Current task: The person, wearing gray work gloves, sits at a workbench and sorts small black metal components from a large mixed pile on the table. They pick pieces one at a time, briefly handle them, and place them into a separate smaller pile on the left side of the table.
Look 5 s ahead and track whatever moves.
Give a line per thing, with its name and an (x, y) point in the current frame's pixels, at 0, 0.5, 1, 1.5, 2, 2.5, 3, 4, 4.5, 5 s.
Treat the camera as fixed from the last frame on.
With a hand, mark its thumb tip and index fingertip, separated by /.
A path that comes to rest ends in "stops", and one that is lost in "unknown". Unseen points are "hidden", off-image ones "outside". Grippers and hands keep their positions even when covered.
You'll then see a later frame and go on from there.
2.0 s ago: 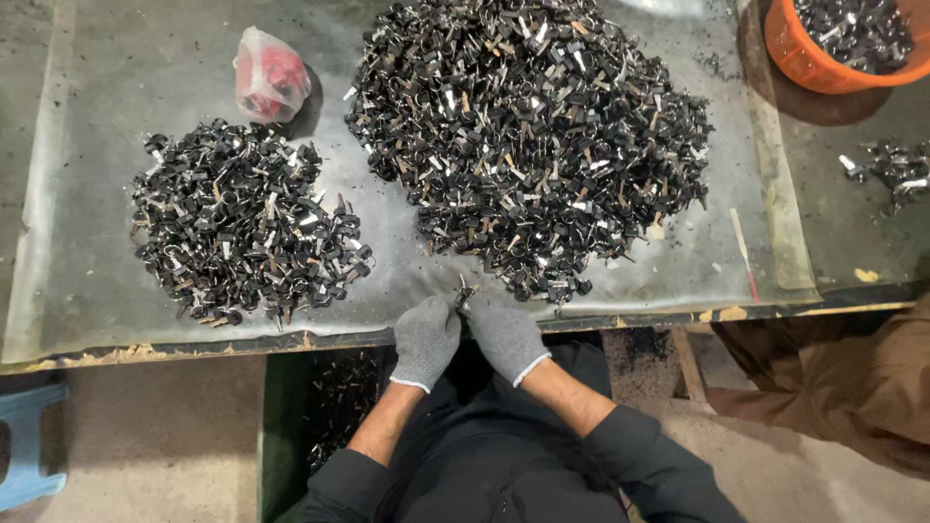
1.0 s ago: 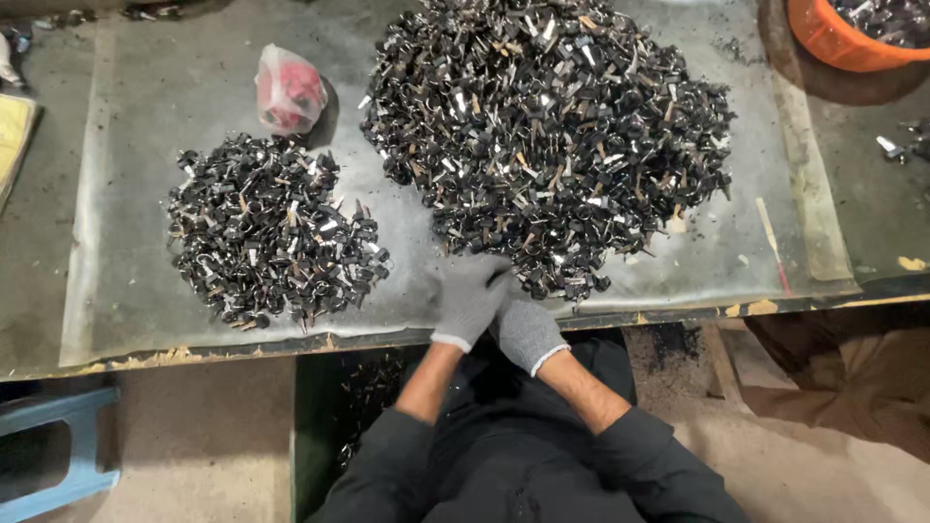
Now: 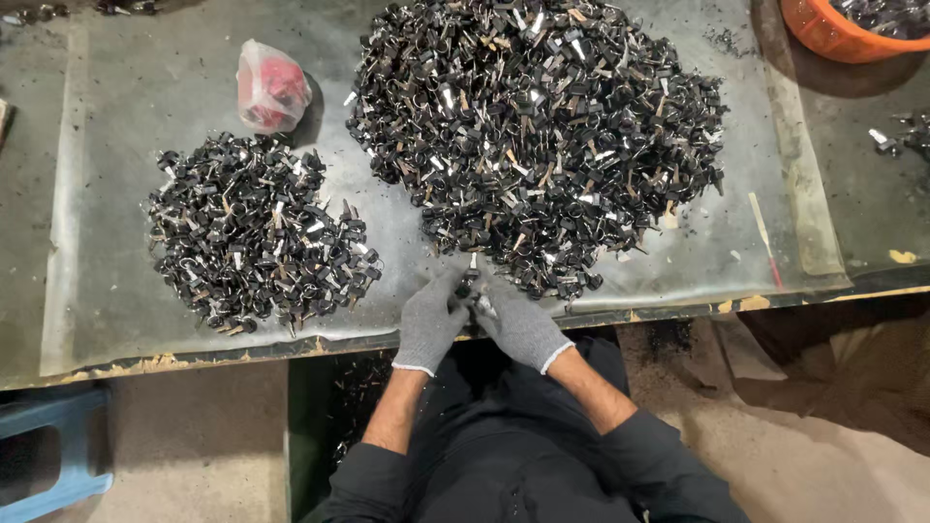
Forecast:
left hand: (458, 305)/(457, 278) (466, 302)/(459, 296) (463, 302)/(461, 298) (468, 302)/(465, 284) (466, 295)/(458, 282) (461, 295)/(469, 279) (463, 295)/(464, 279) (456, 298)/(462, 276) (460, 302)/(454, 278) (463, 298)/(464, 284)
right hand: (483, 319)/(482, 276) (494, 304)/(508, 289) (493, 308)/(492, 260) (488, 321)/(494, 294) (499, 312)/(503, 285) (487, 297)/(497, 294) (491, 299)/(503, 287) (480, 304)/(487, 293) (482, 291)/(488, 273) (489, 312)/(493, 302)

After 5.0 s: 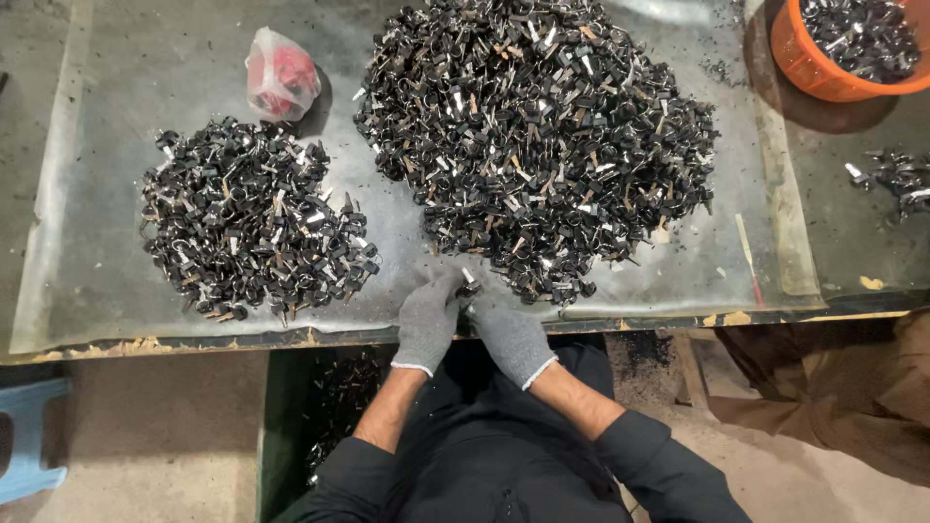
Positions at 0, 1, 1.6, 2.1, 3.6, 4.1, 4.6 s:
left hand: (455, 300)/(458, 287) (438, 283)/(436, 277) (465, 296)/(461, 274) (457, 301)/(459, 285) (457, 307)/(455, 301) (457, 314)/(453, 314) (451, 304)/(460, 277)
right hand: (480, 316)/(484, 307) (478, 312)/(483, 295) (495, 332)/(504, 313) (478, 315)/(490, 304) (479, 310)/(484, 298) (471, 317)/(480, 306) (486, 330)/(486, 305)

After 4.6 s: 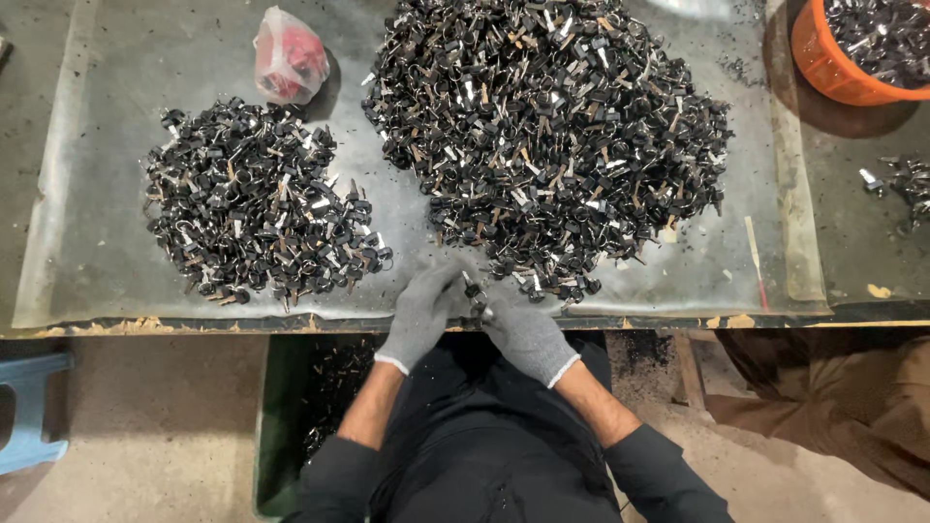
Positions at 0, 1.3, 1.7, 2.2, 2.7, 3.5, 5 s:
left hand: (454, 296)/(464, 271) (459, 296)/(455, 290) (459, 300)/(459, 289) (459, 297)/(462, 291) (452, 295)/(462, 271) (457, 302)/(450, 301) (465, 291)/(446, 255)
right hand: (488, 325)/(489, 299) (479, 301)/(485, 296) (479, 305)/(486, 295) (481, 302)/(486, 293) (486, 303)/(485, 289) (482, 299)/(488, 294) (489, 303)/(498, 295)

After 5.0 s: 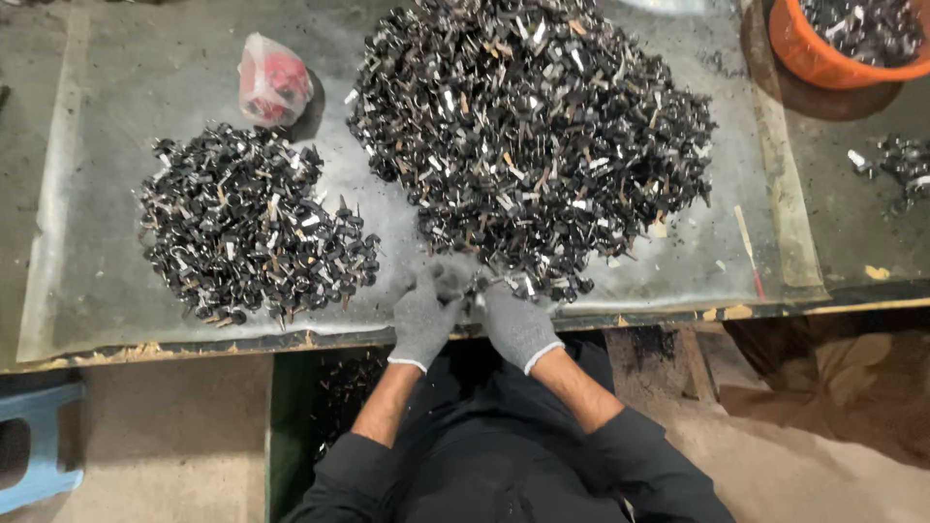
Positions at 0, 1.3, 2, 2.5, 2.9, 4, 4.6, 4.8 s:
left hand: (462, 297)/(441, 263) (451, 306)/(460, 293) (449, 301)/(454, 289) (450, 307)/(458, 290) (448, 301)/(453, 277) (457, 310)/(455, 307) (456, 305)/(454, 302) (449, 286)/(446, 271)
right hand: (487, 308)/(495, 299) (482, 308)/(490, 302) (476, 313)/(480, 303) (473, 307)/(480, 300) (482, 303)/(485, 298) (482, 311)/(489, 310) (478, 313)/(484, 296) (477, 331)/(484, 319)

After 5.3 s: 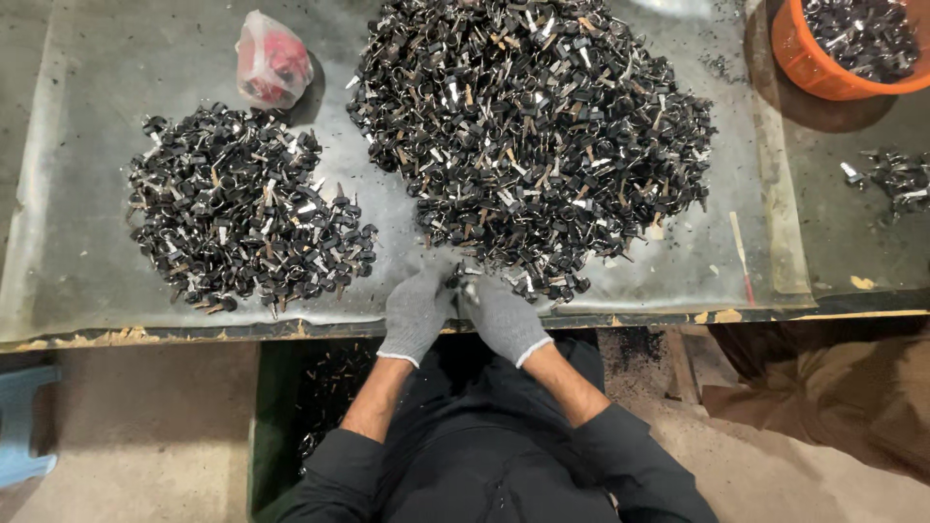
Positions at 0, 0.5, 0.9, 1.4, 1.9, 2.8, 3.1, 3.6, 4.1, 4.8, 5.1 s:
left hand: (448, 293)/(443, 268) (451, 287)/(450, 278) (450, 290)/(448, 283) (450, 294)/(454, 285) (451, 293)/(454, 284) (453, 294)/(455, 280) (450, 294)/(460, 276) (453, 296)/(444, 297) stops
right hand: (470, 299)/(480, 294) (478, 287)/(479, 277) (464, 300)/(458, 281) (477, 292)/(485, 270) (465, 301)/(464, 261) (476, 298)/(482, 282) (473, 296)/(477, 293) (479, 306)/(490, 286) (474, 299)/(468, 258) (480, 300)/(481, 294) (474, 298)/(482, 292)

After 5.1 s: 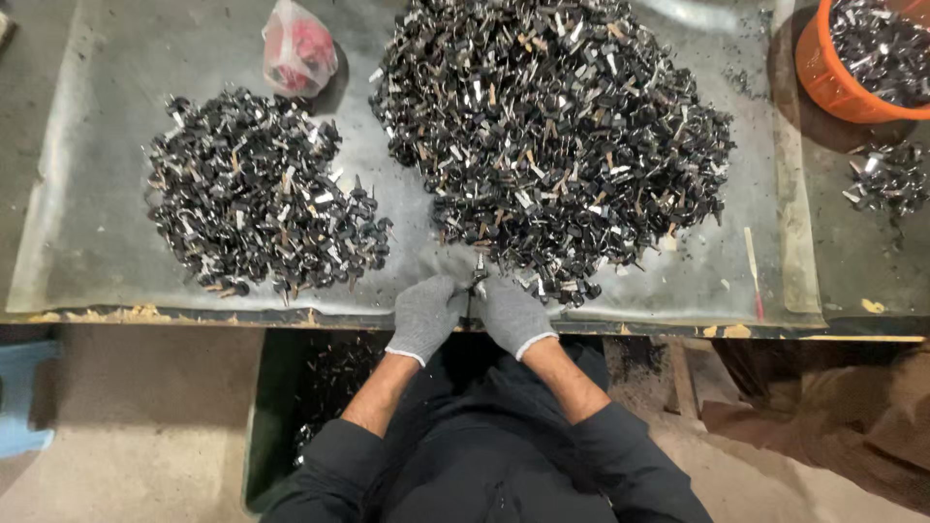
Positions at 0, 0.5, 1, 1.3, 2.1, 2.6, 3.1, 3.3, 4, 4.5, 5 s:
small black metal component: hidden hidden hidden hidden hidden hidden (480, 266) (480, 266) (460, 275) (468, 268) (480, 274)
left hand: (459, 293)/(453, 291) (360, 214)/(352, 201) (490, 267)/(492, 246) (469, 291)/(468, 275) (458, 295)/(462, 284) (455, 295)/(461, 285) (454, 296)/(467, 275) (454, 296)/(462, 270) (456, 299)/(460, 292) stops
right hand: (482, 299)/(490, 294) (470, 304)/(491, 298) (493, 312)/(490, 275) (497, 302)/(510, 293) (486, 294)/(499, 288) (478, 305)/(488, 299) (475, 300)/(485, 295) (465, 302)/(472, 296) (469, 301)/(475, 279) (475, 297)/(483, 276) (478, 305)/(491, 297)

